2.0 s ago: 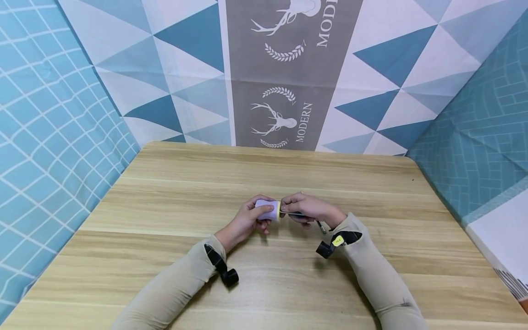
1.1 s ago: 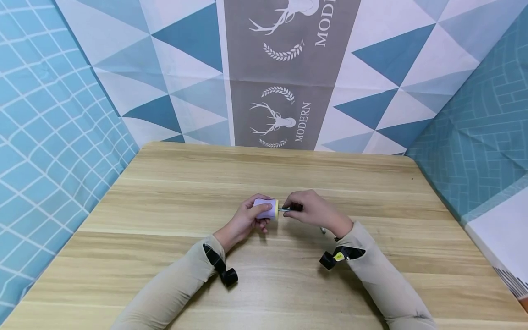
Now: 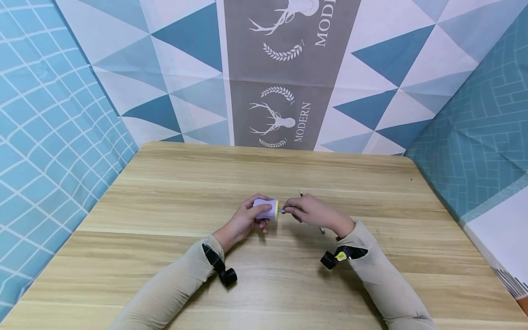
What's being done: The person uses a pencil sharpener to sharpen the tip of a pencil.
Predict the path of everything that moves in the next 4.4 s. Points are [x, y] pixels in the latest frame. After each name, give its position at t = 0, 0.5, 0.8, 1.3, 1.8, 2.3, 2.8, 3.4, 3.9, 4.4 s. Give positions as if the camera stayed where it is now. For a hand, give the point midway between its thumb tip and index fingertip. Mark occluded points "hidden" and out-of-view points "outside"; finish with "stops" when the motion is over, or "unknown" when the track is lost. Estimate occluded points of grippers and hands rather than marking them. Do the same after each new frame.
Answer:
green pencil: [295, 213] [296, 214] [301, 215] [304, 216] [310, 213] [327, 194] [339, 193] [340, 198] stops
right hand: [281, 213] [286, 215] [293, 217] [297, 218] [304, 214] [321, 195] [333, 191] [334, 199] stops

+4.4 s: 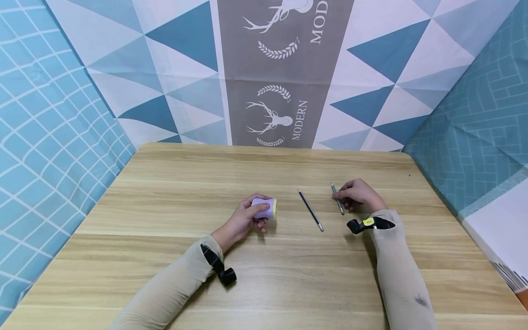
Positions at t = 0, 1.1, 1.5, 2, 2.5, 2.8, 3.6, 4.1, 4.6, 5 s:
dark striped pencil with eraser: [311, 211] [311, 210] [313, 209] [307, 202] [296, 206] [293, 207] [292, 207] [292, 210] [294, 212] [295, 214]
right hand: [333, 197] [306, 213] [309, 211] [306, 204] [294, 208] [284, 211] [280, 211] [278, 211] [281, 213] [281, 216]

